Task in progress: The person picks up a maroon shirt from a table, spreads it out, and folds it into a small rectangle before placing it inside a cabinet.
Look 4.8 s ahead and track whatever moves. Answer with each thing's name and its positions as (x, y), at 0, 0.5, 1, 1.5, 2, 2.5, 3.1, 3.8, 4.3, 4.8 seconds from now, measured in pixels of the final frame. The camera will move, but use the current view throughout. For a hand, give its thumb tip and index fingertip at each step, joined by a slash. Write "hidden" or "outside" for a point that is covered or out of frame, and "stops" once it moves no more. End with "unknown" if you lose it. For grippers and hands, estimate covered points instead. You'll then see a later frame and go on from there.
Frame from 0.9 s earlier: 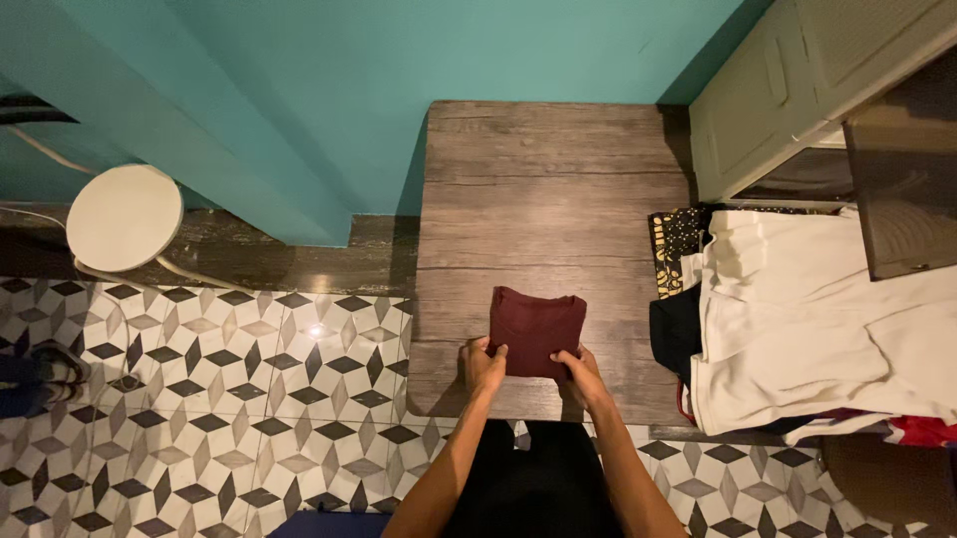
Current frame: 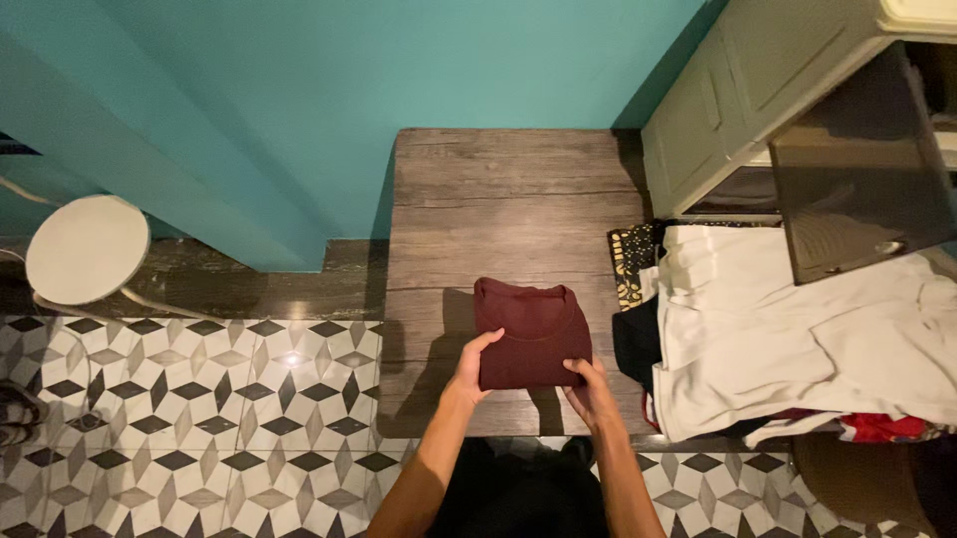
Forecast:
folded maroon shirt: (532, 336) (612, 371) (684, 411) (730, 440) (761, 473) (864, 481) (903, 484) (933, 445) outside outside
left hand: (496, 328)/(515, 331) (575, 368)/(594, 360) (642, 400)/(648, 399) (698, 476)/(684, 416) (719, 500)/(715, 437) (858, 520)/(828, 439) (899, 524)/(859, 451) (941, 487)/(898, 416) outside/(935, 391) outside/(934, 365)
right hand: (570, 360)/(565, 341) (656, 374)/(629, 369) (742, 406)/(704, 393) (788, 441)/(751, 416) (824, 479)/(786, 447) (908, 479)/(864, 445) (941, 478)/(895, 449) outside/(928, 419) outside outside

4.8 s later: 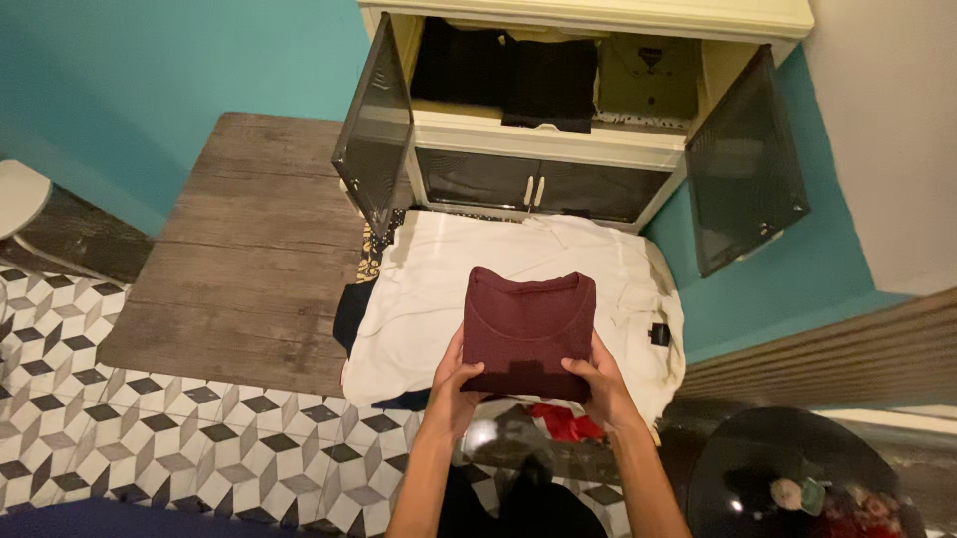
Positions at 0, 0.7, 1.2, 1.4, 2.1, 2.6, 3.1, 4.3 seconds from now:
folded maroon shirt: (528, 335) (515, 189) (505, 16) outside outside outside outside outside
left hand: (479, 367)/(473, 317) (473, 208)/(462, 175) (453, 31)/outside outside outside outside outside outside
right hand: (567, 362)/(570, 314) (550, 206)/(551, 168) (540, 41)/outside outside outside outside outside (623, 67)/(614, 53)

